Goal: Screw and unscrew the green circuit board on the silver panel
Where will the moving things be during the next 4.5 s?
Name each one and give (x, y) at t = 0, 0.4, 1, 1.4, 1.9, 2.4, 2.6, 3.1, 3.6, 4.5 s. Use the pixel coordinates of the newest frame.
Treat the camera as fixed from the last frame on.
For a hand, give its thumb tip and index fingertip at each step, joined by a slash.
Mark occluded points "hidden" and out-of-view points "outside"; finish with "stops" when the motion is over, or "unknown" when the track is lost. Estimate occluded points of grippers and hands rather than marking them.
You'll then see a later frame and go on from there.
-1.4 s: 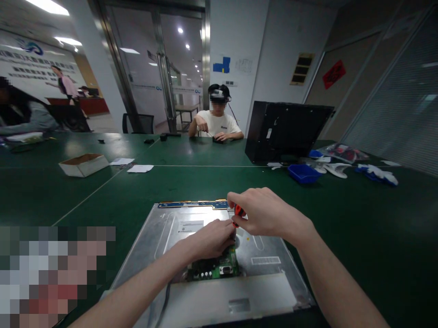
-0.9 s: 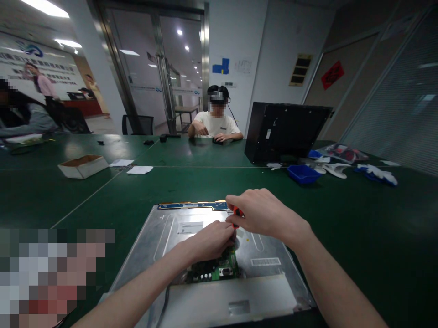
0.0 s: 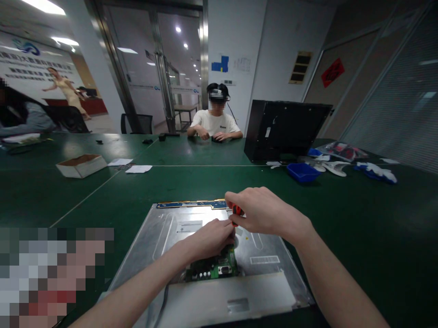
orange-handled screwdriver: (236, 215) (236, 215) (237, 212) (236, 214) (236, 216) (236, 215) (236, 215) (236, 215) (234, 213) (245, 211)
right hand: (233, 216)/(233, 210) (236, 217)/(233, 211) (230, 218)/(233, 213) (236, 217)/(232, 212) (234, 218)/(234, 212) (234, 215)/(234, 209) (235, 214)/(234, 210) (238, 218)/(234, 213) (232, 218)/(231, 212) (242, 213)/(240, 203)

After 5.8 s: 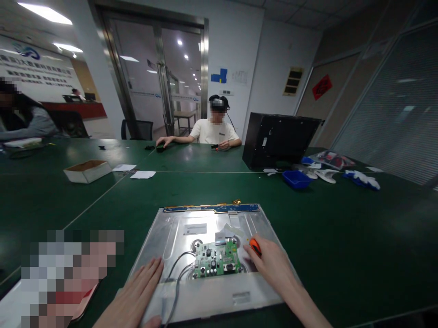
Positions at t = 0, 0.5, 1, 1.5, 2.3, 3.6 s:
orange-handled screwdriver: (255, 246) (271, 240) (284, 235) (287, 232) (291, 226) (322, 229)
silver display panel: (211, 253) (234, 250) (260, 244) (280, 239) (291, 234) (318, 223)
right hand: (252, 245)/(251, 251) (267, 241)/(261, 244) (277, 233)/(276, 236) (298, 226)/(297, 229) (285, 226)/(287, 228) (312, 227)/(314, 231)

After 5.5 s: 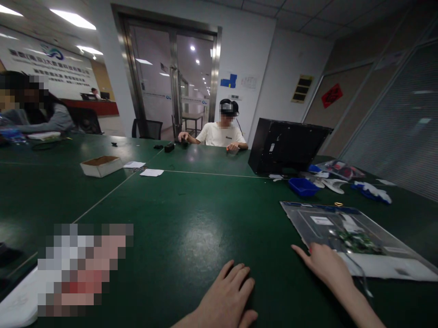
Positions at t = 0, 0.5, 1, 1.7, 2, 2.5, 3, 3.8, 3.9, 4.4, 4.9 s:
orange-handled screwdriver: hidden hidden (259, 321) (249, 273) (246, 258) (229, 245) hidden hidden hidden (247, 271) (241, 252)
silver display panel: (349, 237) (254, 266) (211, 275) (204, 271) stops
green circuit board: (359, 241) (359, 241) (359, 241) (359, 241) (359, 241) (359, 241) (359, 241) (359, 241) (359, 241) (210, 264) (210, 250)
left hand: (258, 322)/(257, 286) (228, 240)/(225, 226) (190, 246)/(193, 228) (178, 251)/(183, 252) (180, 253)/(184, 259) (169, 274)/(173, 278) (167, 279)/(174, 286) (180, 247)/(186, 245) (176, 257)/(183, 254) (183, 270)/(190, 267) (186, 255)/(188, 262)
right hand: (295, 246)/(311, 260) outside/(190, 310) (244, 321)/(233, 296) (244, 273)/(239, 280) (244, 257)/(237, 258) (232, 245)/(227, 250) (191, 242)/(188, 242) unknown

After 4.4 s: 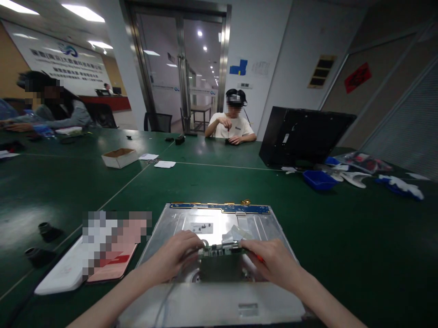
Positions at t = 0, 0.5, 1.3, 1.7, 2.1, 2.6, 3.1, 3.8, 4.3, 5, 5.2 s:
orange-handled screwdriver: (259, 259) (254, 241) (272, 258) (283, 269) (279, 237) (265, 223) (262, 226) (262, 223) (263, 225) (242, 198) (243, 202)
silver display panel: (217, 257) (217, 257) (217, 257) (217, 256) (230, 245) stops
green circuit board: (222, 251) (221, 237) (222, 264) (222, 262) (236, 250) stops
left hand: (198, 254)/(205, 252) (200, 241)/(203, 248) (199, 281)/(208, 246) (201, 277)/(210, 245) (219, 262)/(224, 235) (215, 227)/(216, 219) (214, 219)/(214, 222) (215, 219)/(217, 219) (221, 229)/(220, 233) stops
right hand: (251, 254)/(238, 249) (243, 238)/(238, 242) (251, 289)/(239, 263) (263, 266)/(252, 241) (275, 207)/(260, 208) (262, 204)/(258, 210) (260, 206)/(256, 211) (260, 203)/(256, 209) (262, 204)/(258, 210) (254, 194)/(250, 196) (254, 197)/(250, 198)

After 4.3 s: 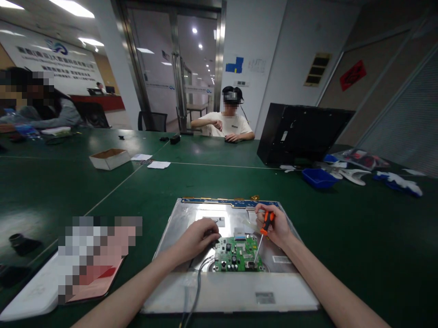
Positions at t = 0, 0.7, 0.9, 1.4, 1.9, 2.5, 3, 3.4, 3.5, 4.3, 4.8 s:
orange-handled screwdriver: (265, 229) (241, 200) (242, 204) (243, 208) (222, 208) (221, 211) (220, 212) stops
right hand: (262, 206)/(259, 212) (254, 195)/(250, 197) (255, 198)/(250, 199) (252, 195)/(248, 194) (218, 205)/(216, 197) (217, 208)/(216, 201) (216, 212)/(216, 201) (219, 219)/(212, 206) (221, 220)/(211, 206) (222, 220)/(212, 206) (221, 219)/(215, 208)

